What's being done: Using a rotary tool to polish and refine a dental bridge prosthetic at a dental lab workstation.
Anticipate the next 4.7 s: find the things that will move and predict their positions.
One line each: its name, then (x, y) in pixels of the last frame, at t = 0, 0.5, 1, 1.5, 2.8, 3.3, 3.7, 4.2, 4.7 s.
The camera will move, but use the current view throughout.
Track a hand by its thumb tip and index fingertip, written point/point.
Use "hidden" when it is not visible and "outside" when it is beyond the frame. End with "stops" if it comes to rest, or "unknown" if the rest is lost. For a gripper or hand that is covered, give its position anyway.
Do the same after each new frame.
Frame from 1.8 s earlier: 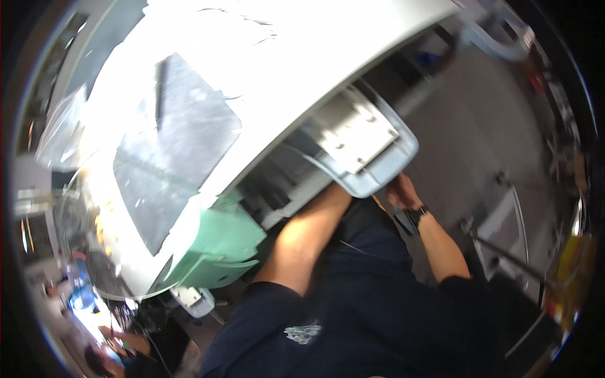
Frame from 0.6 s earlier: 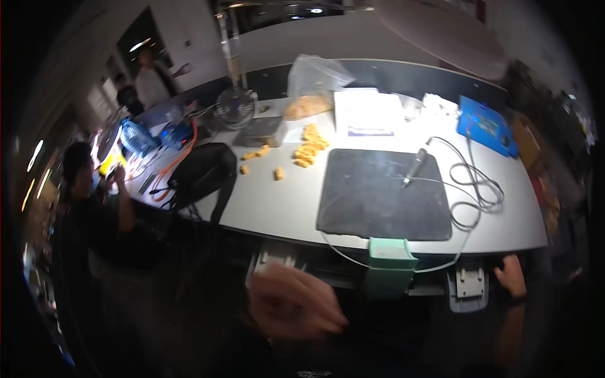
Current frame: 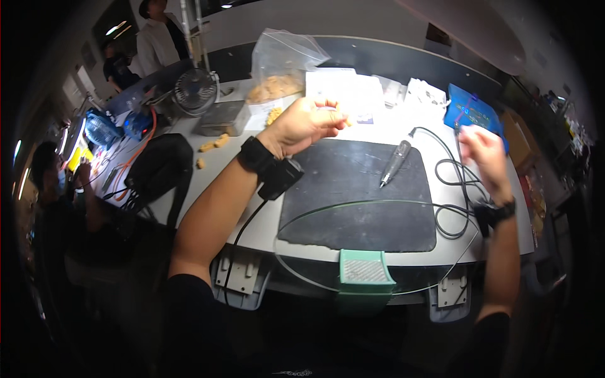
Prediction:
long yellow dental model: (346, 121) (377, 153) (386, 165) (389, 170) (392, 173) stops
left hand: (341, 110)/(346, 111) (370, 159)/(373, 145) (374, 172)/(379, 156) (376, 180)/(380, 156) (379, 182)/(379, 158) stops
right hand: (467, 134)/(464, 145) (382, 164)/(379, 143) (388, 179)/(391, 154) (391, 183)/(394, 157) (393, 188)/(396, 161) stops

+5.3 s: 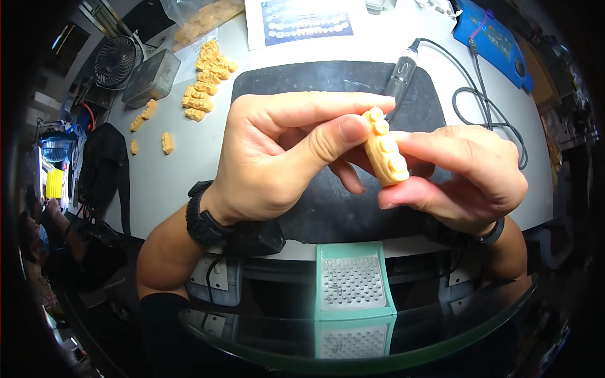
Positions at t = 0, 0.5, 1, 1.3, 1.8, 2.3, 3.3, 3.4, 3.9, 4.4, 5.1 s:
long yellow dental model: (384, 147) (379, 148) (378, 153) (377, 154) (387, 144) (390, 132) (396, 122) (395, 121) (367, 111) (180, 83) hidden
left hand: (359, 123)/(383, 98) (354, 127)/(385, 95) (358, 136)/(389, 93) (357, 138)/(390, 92) (359, 137)/(371, 99) (354, 137)/(362, 96) (375, 137)/(385, 111) (376, 139)/(385, 113) (336, 128)/(339, 107) (170, 88)/(169, 79) (187, 74)/(185, 68)
right hand: (378, 202)/(392, 137) (380, 181)/(391, 132) (376, 185)/(396, 149) (378, 184)/(396, 152) (378, 177)/(400, 127) (392, 153)/(406, 115) (400, 131)/(400, 103) (399, 130)/(399, 101) (401, 116)/(396, 81) (423, 133)/(387, 106) (453, 160)/(396, 112)

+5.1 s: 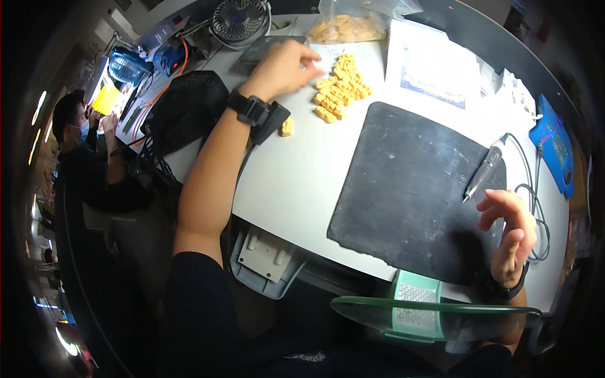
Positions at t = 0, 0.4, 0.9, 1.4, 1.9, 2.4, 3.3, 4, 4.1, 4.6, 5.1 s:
short yellow dental model: (286, 127) (286, 127) (286, 127) (296, 119) (376, 145) (385, 155) (314, 127) (316, 124) stops
left hand: (320, 71)/(316, 64) (270, 77)/(258, 73) (318, 69)/(309, 64) (299, 132)/(301, 107) (380, 160)/(376, 116) (390, 175)/(386, 128) (321, 143)/(307, 125) (340, 127)/(329, 79) (342, 123)/(332, 77) (260, 77)/(251, 67) (275, 89)/(272, 80)
right hand: (519, 237)/(489, 192) (523, 239)/(490, 193) (519, 239)/(489, 194) (508, 241)/(486, 198) (494, 227)/(480, 198) (490, 226)/(478, 199) (495, 220)/(477, 195) (483, 223)/(475, 198) (478, 223)/(475, 198) stops

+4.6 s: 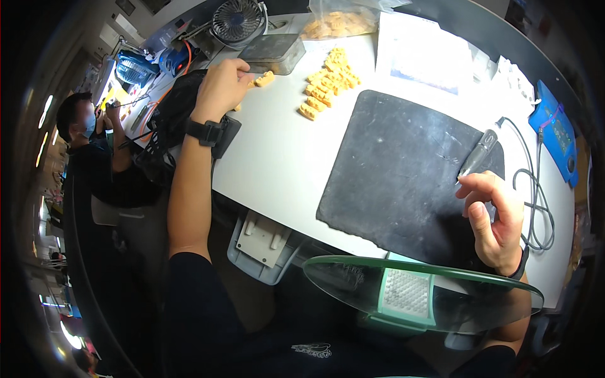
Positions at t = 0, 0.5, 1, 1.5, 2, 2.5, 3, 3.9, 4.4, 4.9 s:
curved yellow dental model: (265, 78) (267, 82) (270, 96) (448, 144) (471, 174) (472, 170) (470, 172) (480, 173) (471, 174) (468, 183)
left hand: (256, 73)/(249, 65) (271, 84)/(269, 76) (277, 98)/(273, 89) (432, 150)/(442, 134) (456, 180)/(468, 160) (456, 176)/(467, 156) (455, 180)/(465, 157) (450, 157)/(450, 129) (239, 106)/(228, 92) (236, 105)/(238, 94)
right hand: (464, 204)/(464, 182) (467, 202)/(465, 181) (463, 205)/(463, 183) (451, 203)/(469, 164) (471, 187)/(484, 162) (473, 182)/(484, 161) (471, 185)/(484, 163) (478, 185)/(485, 160) (471, 188)/(479, 165) (467, 191)/(476, 169)

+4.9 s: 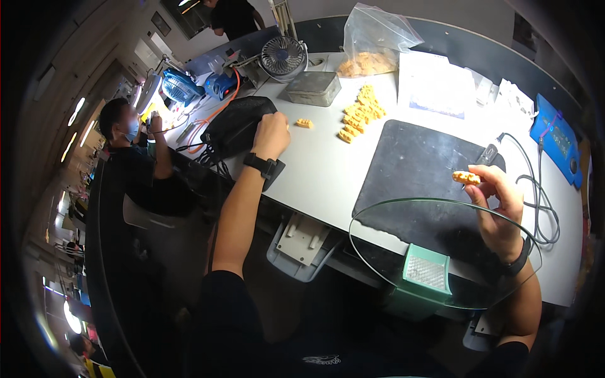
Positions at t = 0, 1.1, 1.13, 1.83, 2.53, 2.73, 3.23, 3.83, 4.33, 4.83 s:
curved yellow dental model: (466, 178) (454, 195) (454, 195) (456, 194) (456, 194) (455, 194) (447, 205) (451, 196) stops
left hand: (283, 129)/(285, 120) (446, 156)/(455, 139) (446, 157)/(456, 139) (446, 151)/(454, 131) (447, 151)/(454, 129) (447, 151)/(453, 129) (445, 141)/(460, 126) (449, 151)/(465, 137) (444, 134)/(459, 134) (449, 143)/(460, 130)
right hand: (468, 188)/(472, 168) (456, 209)/(460, 186) (456, 209)/(460, 185) (456, 209)/(462, 183) (456, 209)/(462, 183) (455, 208)/(461, 184) (452, 216)/(453, 194) (454, 209)/(457, 185) stops

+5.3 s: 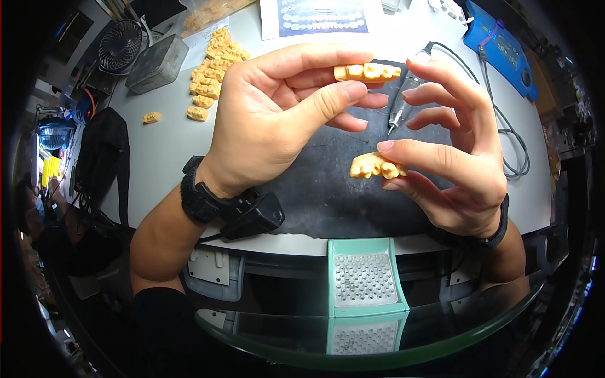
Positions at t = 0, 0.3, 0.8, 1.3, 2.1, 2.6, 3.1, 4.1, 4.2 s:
curved yellow dental model: (378, 166) (377, 168) (385, 159) (375, 164) (377, 155) (372, 156) (385, 115) (352, 64) (357, 68)
narrow yellow dental model: (367, 73) (365, 70) (366, 71) (363, 67) (121, 117) (151, 132) (149, 133) (139, 135) (139, 135)
left hand: (353, 88)/(371, 50) (350, 86)/(368, 47) (351, 86)/(367, 47) (347, 87)/(364, 48) (124, 122)/(122, 111) (150, 136)/(147, 129) (243, 133)/(245, 97) (356, 88)/(359, 79) (361, 92)/(363, 81)
right hand: (387, 182)/(386, 148) (387, 187)/(386, 149) (390, 180)/(393, 141) (386, 182)/(385, 147) (390, 163)/(386, 143) (385, 163)/(381, 144) (396, 132)/(393, 102) (405, 121)/(397, 125) (404, 121)/(396, 120)

